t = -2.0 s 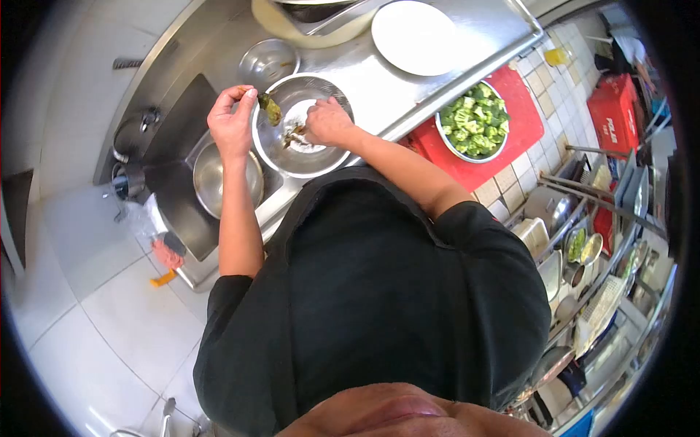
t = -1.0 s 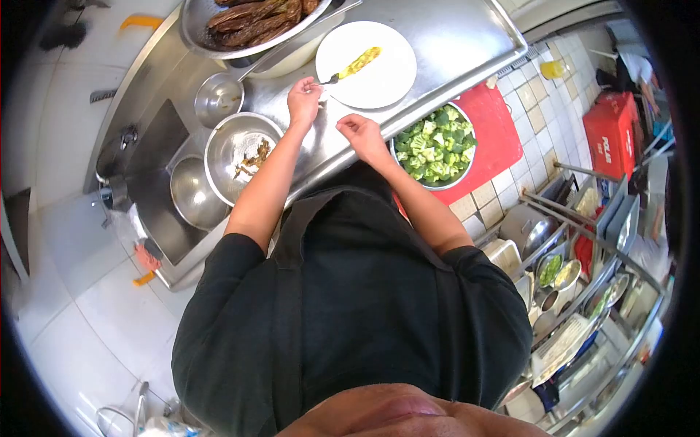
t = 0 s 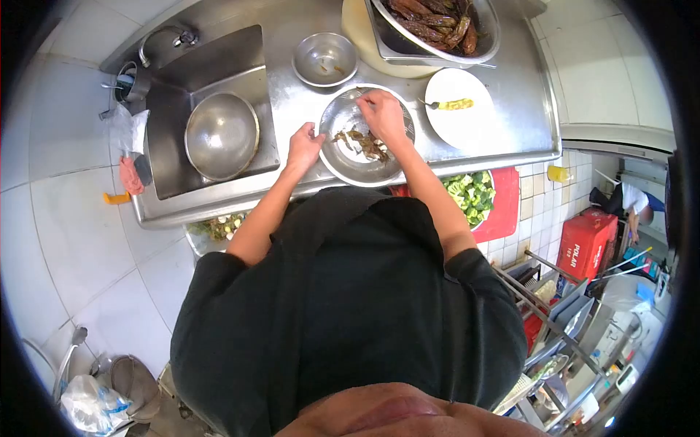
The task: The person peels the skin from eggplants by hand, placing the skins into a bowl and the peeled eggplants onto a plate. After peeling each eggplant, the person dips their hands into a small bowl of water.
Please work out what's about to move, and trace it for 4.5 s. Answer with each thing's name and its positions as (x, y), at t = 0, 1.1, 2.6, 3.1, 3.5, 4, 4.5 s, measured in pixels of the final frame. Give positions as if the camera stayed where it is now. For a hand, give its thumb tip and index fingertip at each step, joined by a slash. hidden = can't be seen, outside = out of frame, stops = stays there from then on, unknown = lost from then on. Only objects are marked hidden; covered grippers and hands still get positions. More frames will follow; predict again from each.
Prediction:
medium steel bowl: (366, 135) (312, 139) (324, 109) stops
small steel water bowl: (325, 60) (335, 67) (404, 127) stops
left hand: (324, 135)/(315, 128) (265, 143)/(263, 138) (281, 125)/(269, 118) (466, 16)/(456, 8) (472, 14)/(462, 11) outside (313, 62)/(310, 63)
right hand: (362, 104)/(363, 102) (361, 89)/(358, 89) (415, 157)/(412, 157) (404, 142)/(404, 144) (408, 139)/(407, 139) (399, 134)/(402, 135) (364, 107)/(364, 105)

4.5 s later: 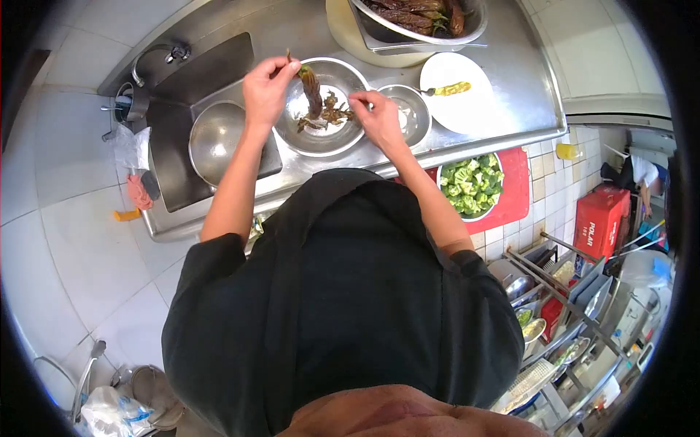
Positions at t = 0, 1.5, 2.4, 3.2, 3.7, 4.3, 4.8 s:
roasted eggplant with stem: (312, 91) (295, 96) (291, 96) (299, 102) (298, 102) (294, 101) (267, 88)
left hand: (296, 64)/(294, 64) (277, 79)/(281, 76) (277, 78)/(278, 75) (286, 80)/(289, 78) (286, 85)/(290, 85) (276, 86)/(281, 84) (248, 70)/(253, 66)
right hand: (355, 102)/(354, 99) (331, 101)/(333, 102) (377, 112)/(374, 107) (330, 99)/(330, 92) (308, 101)/(310, 96) (318, 103)/(321, 101) (344, 111)/(345, 112)

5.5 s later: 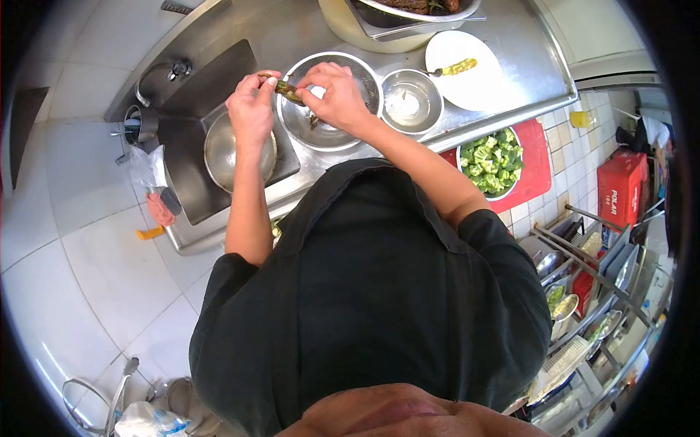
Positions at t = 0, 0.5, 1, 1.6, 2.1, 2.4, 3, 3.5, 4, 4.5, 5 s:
roasted eggplant with stem: (291, 93) (291, 94) (296, 95) (253, 82) (269, 88) (286, 89) (287, 89) (284, 85) (287, 89) (271, 85) (244, 77)
left hand: (272, 78)/(276, 76) (280, 82)/(284, 81) (277, 86)/(280, 82) (217, 68)/(223, 62) (238, 70)/(244, 69) (262, 74)/(269, 72) (261, 74)/(268, 71) (270, 76)/(276, 75) (273, 82)/(279, 81) (237, 74)/(243, 73) (219, 61)/(224, 58)
right hand: (302, 95)/(303, 88) (304, 96)/(303, 93) (316, 94)/(318, 93) (348, 101)/(348, 100) (360, 95)/(356, 93) (413, 102)/(412, 100) (353, 80)/(352, 74) (293, 87)/(292, 79) (298, 86)/(300, 83) (338, 94)/(339, 92) (349, 99)/(349, 99)

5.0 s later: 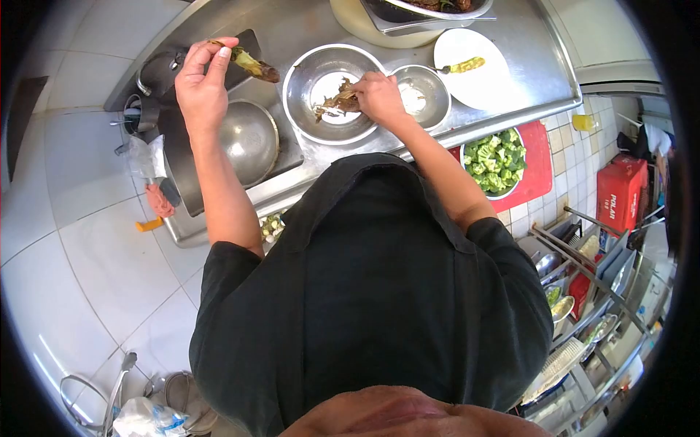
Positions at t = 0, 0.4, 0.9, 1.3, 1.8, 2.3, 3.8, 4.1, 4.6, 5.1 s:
roasted eggplant with stem: (254, 66) (290, 76) (287, 71) (292, 73) (295, 68) (297, 74) (278, 75) (293, 77) (298, 70) (298, 66)
left hand: (227, 48)/(233, 45) (264, 58)/(269, 54) (264, 56)/(267, 47) (270, 54)/(269, 46) (273, 54)/(274, 47) (285, 64)/(285, 54) (251, 57)/(252, 49) (267, 60)/(270, 52) (273, 54)/(275, 46) (278, 52)/(282, 43)
right hand: (357, 93)/(357, 93) (405, 94)/(409, 96) (413, 99)/(411, 90) (346, 78)/(346, 74) (310, 75)/(313, 70) (308, 83)/(311, 78) (354, 98)/(354, 95) (380, 93)/(375, 90) (388, 88)/(387, 83) (311, 80)/(315, 75)

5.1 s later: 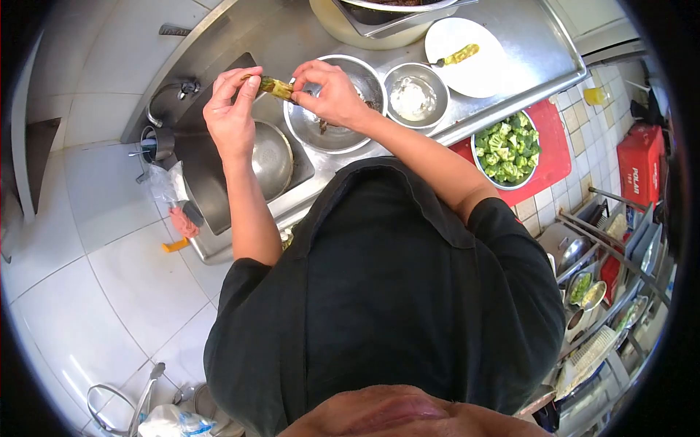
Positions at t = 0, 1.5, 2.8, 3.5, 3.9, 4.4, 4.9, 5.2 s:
roasted eggplant with stem: (278, 87) (254, 90) (257, 87) (273, 89) (278, 93) (269, 93) (262, 93) (269, 93)
left hand: (257, 78)/(259, 69) (217, 78)/(217, 71) (226, 77)/(224, 69) (240, 79)/(240, 71) (253, 84)/(254, 76) (226, 87)/(226, 79) (228, 84)/(224, 75) (234, 85)/(232, 77)
right hand: (298, 97)/(301, 91) (344, 110)/(347, 106) (338, 108)/(336, 107) (294, 104)/(296, 93) (294, 112)/(298, 103) (310, 109)/(318, 107) (342, 115)/(346, 110) (364, 95)/(365, 92)

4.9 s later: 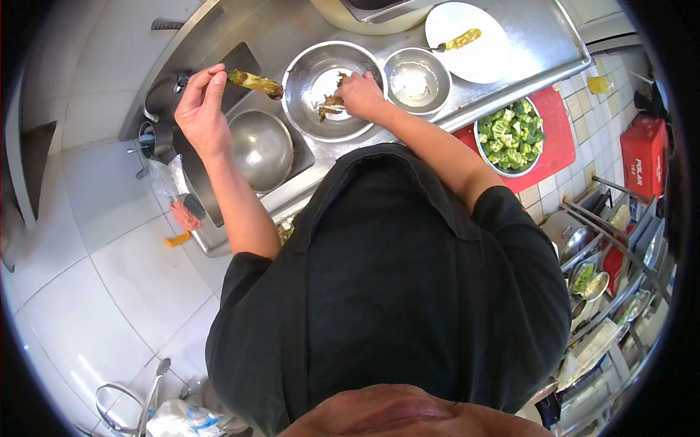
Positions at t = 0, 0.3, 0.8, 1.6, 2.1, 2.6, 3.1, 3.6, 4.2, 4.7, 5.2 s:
roasted eggplant with stem: (256, 83) (263, 83) (264, 79) (274, 75) (271, 74) (256, 76) (264, 76) stops
left hand: (220, 76)/(216, 67) (227, 77)/(223, 68) (229, 72)/(225, 64) (241, 67)/(238, 59) (229, 69)/(224, 61) (208, 70)/(206, 65) (224, 67)/(221, 62) (233, 64)/(231, 59) (234, 61)/(231, 60) (237, 64)/(233, 63) (239, 63)/(235, 63)
right hand: (341, 103)/(345, 97) (363, 81)/(364, 78) (410, 82)/(410, 76) (296, 96)/(300, 86) (305, 89)/(306, 85) (327, 90)/(331, 89) (345, 90)/(340, 88) (409, 81)/(408, 78) (407, 82)/(405, 81) (294, 84)/(296, 76) (294, 83)/(295, 80)

